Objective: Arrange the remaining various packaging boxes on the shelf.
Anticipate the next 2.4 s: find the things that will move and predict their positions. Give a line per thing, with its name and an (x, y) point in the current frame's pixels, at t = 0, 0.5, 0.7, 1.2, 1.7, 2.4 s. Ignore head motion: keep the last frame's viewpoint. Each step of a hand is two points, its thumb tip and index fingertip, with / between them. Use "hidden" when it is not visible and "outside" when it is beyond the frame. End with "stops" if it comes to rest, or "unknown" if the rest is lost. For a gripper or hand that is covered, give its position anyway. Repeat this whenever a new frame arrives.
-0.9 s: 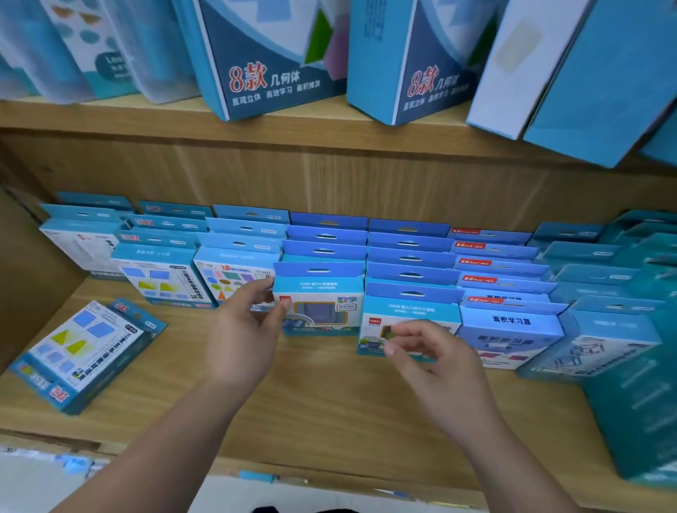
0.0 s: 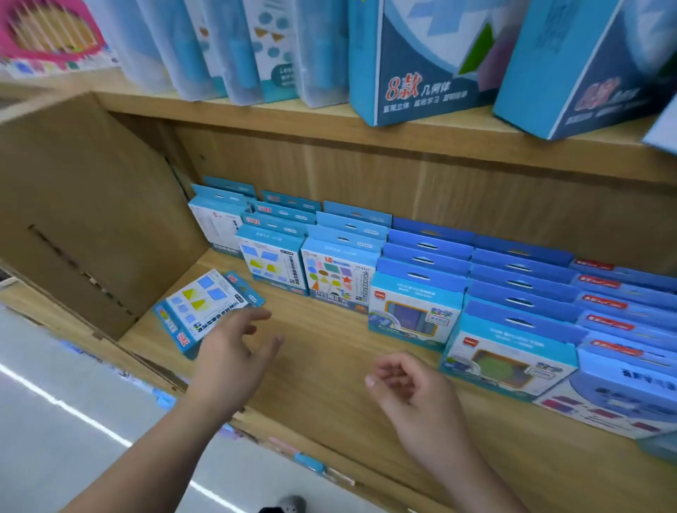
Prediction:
teal and white box with blue and yellow shapes: (205, 306) (206, 305) (203, 308) (209, 326) (225, 286) (249, 263)
left hand: (281, 333)/(273, 314) (215, 313)/(191, 281) (212, 321)/(197, 288) (212, 327)/(213, 316) (219, 290)/(207, 277) (240, 265)/(233, 242)
right hand: (366, 382)/(372, 374) (297, 351)/(302, 342) (282, 343)/(296, 341) (232, 334)/(253, 335) (261, 312)/(274, 274) (277, 282)/(286, 266)

